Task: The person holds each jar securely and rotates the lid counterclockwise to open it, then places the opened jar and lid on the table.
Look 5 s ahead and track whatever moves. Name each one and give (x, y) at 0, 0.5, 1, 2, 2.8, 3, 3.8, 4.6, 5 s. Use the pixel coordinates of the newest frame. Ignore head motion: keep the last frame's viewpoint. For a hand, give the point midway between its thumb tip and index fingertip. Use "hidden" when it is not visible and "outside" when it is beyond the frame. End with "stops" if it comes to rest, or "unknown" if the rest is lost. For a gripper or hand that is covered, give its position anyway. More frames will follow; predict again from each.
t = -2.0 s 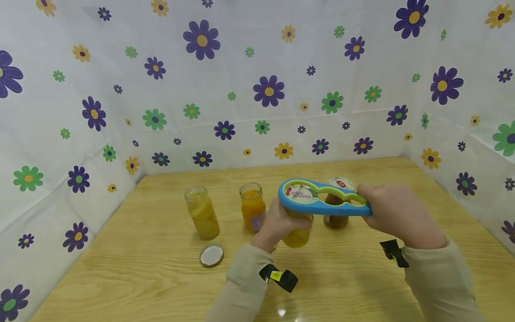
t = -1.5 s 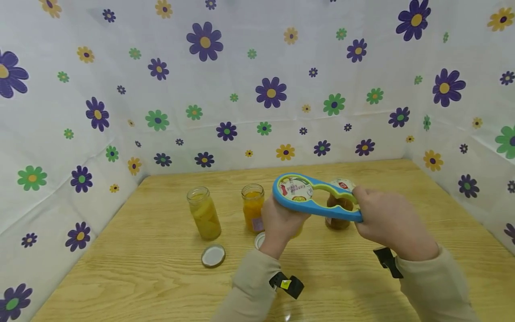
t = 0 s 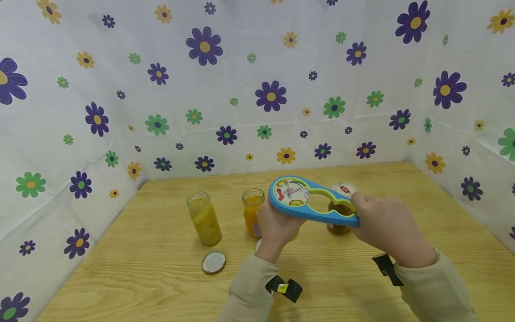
blue and green jar opener: (314, 202) (318, 203) (329, 207) (330, 208) (331, 202) (332, 202) (345, 198) (351, 203) (353, 201)
glass jar of yellow fruit: hidden (293, 226) (301, 233) (305, 238) (305, 231) stops
white jar lid with fruit print: (291, 192) (293, 196) (303, 202) (305, 202) (307, 191) (308, 191) (322, 186) (328, 193) (325, 214)
left hand: (290, 195) (295, 199) (303, 208) (305, 214) (306, 208) (305, 208) (309, 214) (304, 217) (301, 216)
right hand: (341, 212) (349, 210) (361, 209) (359, 213) (358, 212) (357, 213) (369, 212) (375, 216) (375, 215)

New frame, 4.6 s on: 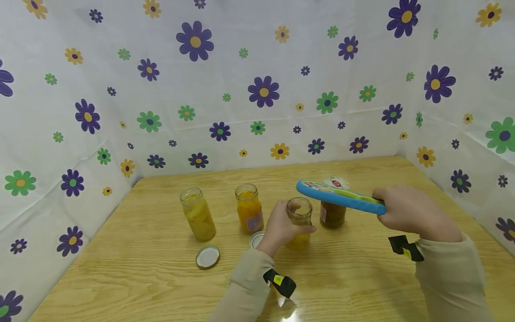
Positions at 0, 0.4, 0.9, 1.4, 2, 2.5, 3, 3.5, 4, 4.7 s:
blue and green jar opener: (341, 197) (344, 194) (339, 234) (326, 247) (326, 247) (325, 243) (324, 241) (324, 244) (324, 248) (337, 218)
glass jar of yellow fruit: (299, 224) (297, 222) (298, 210) (298, 208) stops
white jar lid with fruit print: (319, 187) (317, 209) (315, 234) (304, 247) (300, 244) (298, 236) (297, 233) (297, 236) (298, 241) (308, 245)
left hand: (296, 212) (293, 211) (293, 205) (293, 201) stops
right hand: (364, 209) (365, 208) (360, 242) (348, 251) (337, 251) (331, 247) (331, 247) (336, 251) (337, 254) (352, 232)

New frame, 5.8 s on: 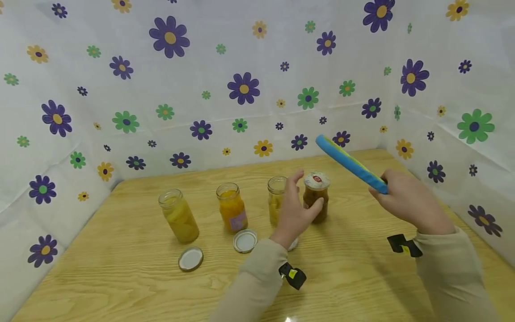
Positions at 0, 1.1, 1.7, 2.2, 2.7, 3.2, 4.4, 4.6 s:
blue and green jar opener: (352, 165) (349, 167) (334, 174) (304, 199) (290, 218) (284, 219) (268, 225) (268, 225)
brown-filled jar with white lid: (315, 198) (321, 209) (304, 244) (277, 245) (268, 244) (261, 236) (248, 233) (249, 233)
left hand: (299, 182) (312, 198) (296, 230) (274, 233) (267, 228) (262, 217) (250, 211) (249, 214)
right hand: (360, 188) (361, 185) (349, 186) (325, 202) (314, 214) (309, 216) (298, 233) (300, 232)

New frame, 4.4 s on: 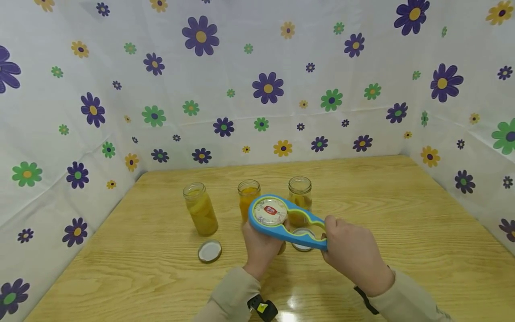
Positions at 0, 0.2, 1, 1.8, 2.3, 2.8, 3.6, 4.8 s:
blue and green jar opener: (290, 223) (290, 223) (290, 221) (292, 220) (294, 221) (297, 221) (306, 210) (302, 218)
brown-filled jar with white lid: (271, 229) (271, 229) (272, 230) (274, 231) (276, 232) (278, 234) (283, 222) (282, 221)
left hand: (273, 208) (271, 210) (272, 212) (274, 212) (277, 214) stops
right hand: (320, 232) (322, 232) (323, 228) (324, 226) (326, 225) (327, 223) (335, 216) (329, 215)

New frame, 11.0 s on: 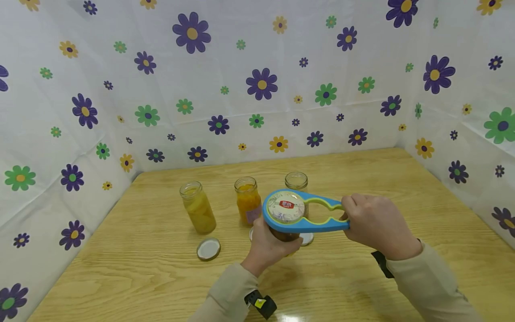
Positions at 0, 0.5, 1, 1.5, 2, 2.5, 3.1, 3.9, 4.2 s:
blue and green jar opener: (307, 212) (310, 215) (314, 218) (308, 202) (292, 218) (297, 220) (299, 219) (294, 218) (295, 221)
brown-filled jar with white lid: (286, 223) (289, 228) (292, 235) (283, 211) (275, 225) (280, 233) (280, 231) (275, 228) (277, 232)
left hand: (286, 218) (290, 223) (292, 228) (283, 207) (275, 211) (277, 218) stops
right hand: (336, 212) (338, 213) (339, 213) (337, 211) (324, 224) (323, 219) (323, 216) (325, 223) (323, 221)

